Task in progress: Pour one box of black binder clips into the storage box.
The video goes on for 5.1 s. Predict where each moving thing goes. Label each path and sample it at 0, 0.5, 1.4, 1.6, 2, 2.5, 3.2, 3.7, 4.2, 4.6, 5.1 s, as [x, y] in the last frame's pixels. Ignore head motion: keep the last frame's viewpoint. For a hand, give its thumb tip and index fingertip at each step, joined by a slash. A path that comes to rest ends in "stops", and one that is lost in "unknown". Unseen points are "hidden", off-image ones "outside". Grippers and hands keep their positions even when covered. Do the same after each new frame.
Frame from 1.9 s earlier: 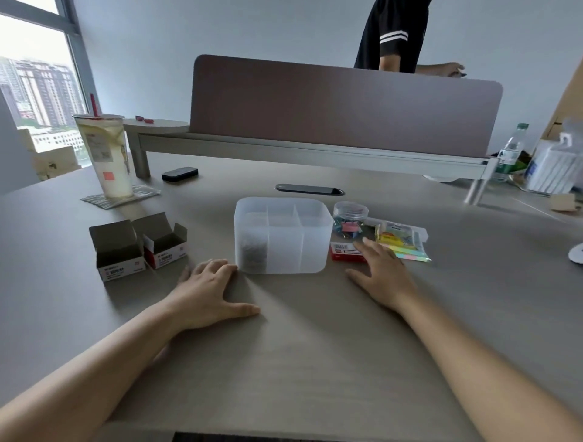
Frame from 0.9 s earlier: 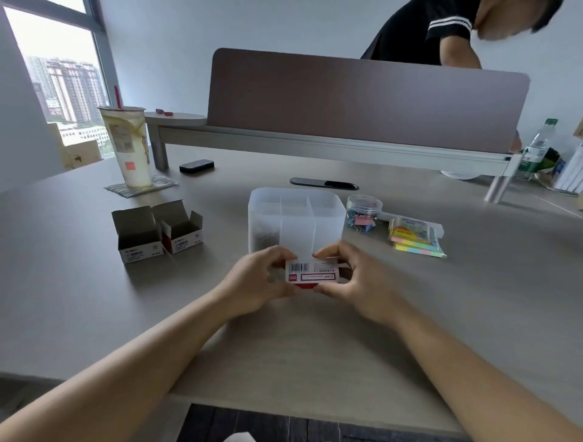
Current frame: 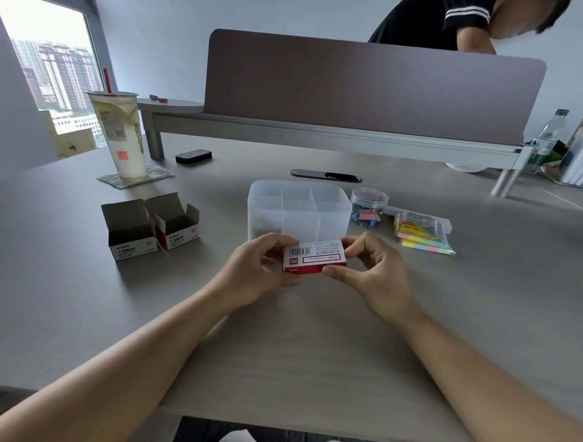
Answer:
red and white staple box sleeve: [314, 256] [313, 268] [338, 274] [349, 276] stops
grey cardboard inner tray: hidden hidden [285, 269] [286, 268] [290, 255] [291, 213] [291, 187] [292, 191] stops
bunch of silver staple strips: hidden hidden [291, 269] [287, 267] [289, 255] [291, 210] [291, 184] stops
left hand: [300, 279]/[300, 242] [299, 283]/[300, 247] [283, 283]/[287, 254] [277, 282]/[278, 251] [279, 269]/[282, 240] [295, 211]/[289, 197] [288, 191]/[289, 169] [289, 197]/[294, 176] [293, 194]/[299, 164] [295, 200]/[300, 170] [295, 199]/[298, 171]
right hand: [319, 271]/[339, 261] [310, 285]/[315, 241] [331, 285]/[325, 253] [339, 286]/[334, 255] [312, 247]/[315, 229] [299, 212]/[306, 204] [299, 200]/[301, 186] [301, 203]/[300, 184] [300, 208]/[298, 182] [300, 200]/[297, 184] [304, 193]/[304, 192]

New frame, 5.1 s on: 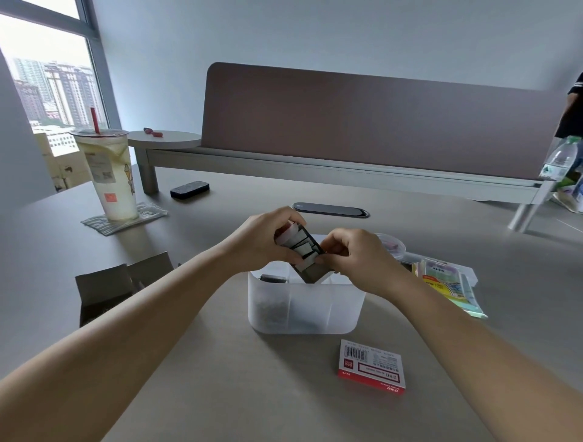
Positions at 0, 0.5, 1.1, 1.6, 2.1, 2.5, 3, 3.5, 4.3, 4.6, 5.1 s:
red and white staple box sleeve: [372, 366] [372, 366] [372, 366] [372, 366] [372, 366] [372, 366] [372, 366] [372, 366] [372, 366] [368, 363] [194, 342]
grey cardboard inner tray: [303, 252] [305, 250] [309, 243] [306, 242] [202, 259] [201, 295] [213, 296] [216, 295] [216, 289] stops
bunch of silver staple strips: [303, 248] [306, 271] [307, 272] [307, 317] stops
left hand: [302, 260]/[305, 226] [301, 256]/[308, 229] [290, 237]/[297, 224] [297, 257]/[311, 199] [195, 273]/[186, 236] [196, 308]/[190, 276] [205, 319]/[210, 276] [213, 310]/[210, 276] [224, 311]/[212, 255] [230, 356]/[218, 291] [148, 377]/[124, 309]
right hand: [313, 255]/[313, 251] [314, 249]/[313, 251] [325, 236]/[318, 237] [325, 225]/[307, 224] [273, 242]/[273, 239] [261, 274]/[259, 268] [257, 281]/[255, 277] [268, 244]/[267, 244] [341, 302]/[333, 277] [364, 378]/[355, 343] [190, 365]/[195, 310]

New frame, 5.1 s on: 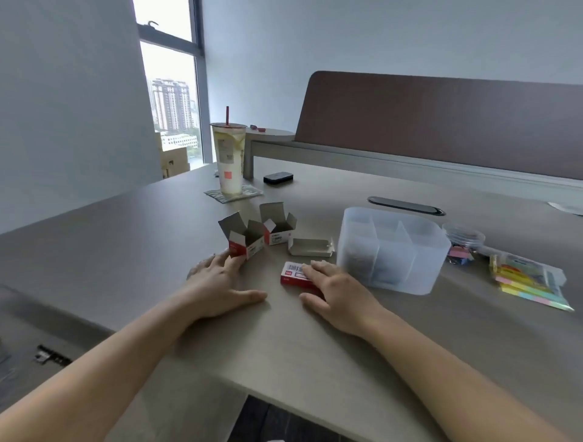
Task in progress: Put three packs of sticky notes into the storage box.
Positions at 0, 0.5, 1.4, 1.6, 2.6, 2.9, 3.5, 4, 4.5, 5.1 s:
red and white staple box sleeve: [298, 275] [285, 255] stops
small yellow-topped sticky note packet: [525, 274] [525, 274] [525, 274] [521, 275] [381, 283] [381, 283] [379, 276] [380, 272] [376, 265] [379, 265]
left hand: [268, 290]/[249, 246] [276, 299]/[264, 252] [463, 348]/[459, 302] [469, 351]/[456, 305] [381, 266]/[380, 255] [380, 265]/[381, 259] [377, 259]/[372, 254] [375, 256]/[373, 249] [369, 250]/[368, 243] [368, 252]/[371, 245]
right hand: [297, 287]/[299, 253] [310, 289]/[308, 256] [517, 290]/[521, 265] [541, 287]/[525, 272] [403, 273]/[398, 269] [405, 274]/[400, 273] [399, 274]/[410, 279] [407, 278]/[421, 278] [411, 268]/[406, 267] [410, 273]/[422, 279]

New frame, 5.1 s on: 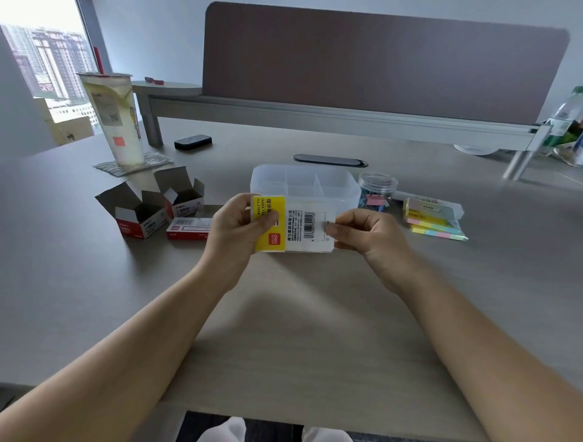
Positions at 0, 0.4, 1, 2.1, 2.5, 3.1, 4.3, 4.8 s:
small yellow-topped sticky note packet: [288, 224] [276, 226] [268, 230] [258, 232] [235, 246] [189, 251] [190, 230] [190, 230]
rainbow sticky tab sheet: [323, 227] [328, 224] [368, 203] [341, 189] [329, 193] stops
wide yellow-topped sticky note packet: [433, 215] [433, 215] [433, 215] [433, 215] [433, 215] [433, 215] [426, 214] [418, 221]
left hand: [275, 212]/[276, 203] [264, 211]/[260, 207] [258, 212]/[253, 204] [251, 216]/[242, 203] [229, 228]/[217, 207] [229, 267]/[215, 256] [356, 299]/[352, 253] [351, 284]/[342, 236]
right hand: [319, 227]/[328, 232] [344, 214]/[347, 218] [388, 194]/[393, 188] [334, 178]/[326, 171] [340, 226]/[344, 194] [329, 280]/[333, 259] [427, 232]/[431, 210] [449, 209]/[437, 200]

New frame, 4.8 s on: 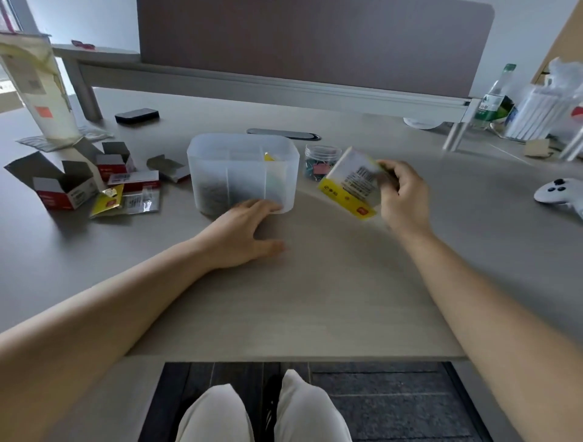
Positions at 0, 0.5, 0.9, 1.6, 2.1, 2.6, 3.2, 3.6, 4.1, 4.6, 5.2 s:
wide yellow-topped sticky note packet: [353, 182] [252, 212] [228, 213] [223, 210] [222, 204] [200, 172] [181, 106] [186, 88] [174, 101] [171, 107] [176, 110]
pink and yellow sticky note strips: hidden hidden hidden hidden hidden hidden hidden [227, 84] [249, 85] [249, 125] [241, 139]
left hand: [291, 243]/[284, 201] [245, 199]/[239, 186] [232, 184]/[232, 180] [226, 181]/[224, 179] [221, 174]/[224, 174] [195, 145]/[202, 143] [173, 86]/[180, 87] [175, 70]/[179, 73] [161, 87]/[159, 88] [157, 93]/[158, 95] [163, 96]/[163, 98]
right hand: [378, 170]/[370, 163] [282, 198]/[285, 197] [264, 190]/[259, 186] [267, 197]/[268, 199] [264, 198]/[273, 185] [263, 171]/[273, 159] [213, 94]/[217, 99] [226, 83]/[229, 87] [268, 76]/[262, 83] [253, 102]/[251, 110] [235, 130]/[238, 133]

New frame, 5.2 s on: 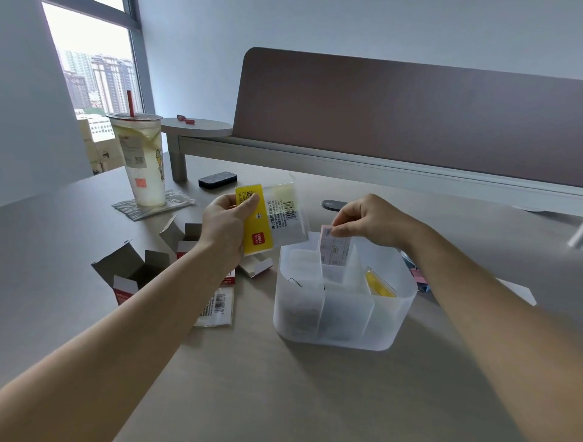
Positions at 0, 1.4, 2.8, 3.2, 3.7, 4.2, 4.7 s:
wide yellow-topped sticky note packet: [271, 217] [294, 207] [274, 210] [255, 218] [215, 309] [206, 311] [206, 311]
left hand: [256, 192]/[255, 192] [279, 184]/[275, 183] [256, 189]/[251, 189] [238, 198]/[231, 196] [207, 275]/[195, 261] [291, 341]/[287, 298] outside/[366, 365]
right hand: [328, 231]/[330, 234] [320, 204]/[320, 210] [331, 247]/[334, 244] [335, 227]/[340, 222] [367, 337]/[366, 280] [417, 390]/[414, 341] [469, 342]/[485, 313]

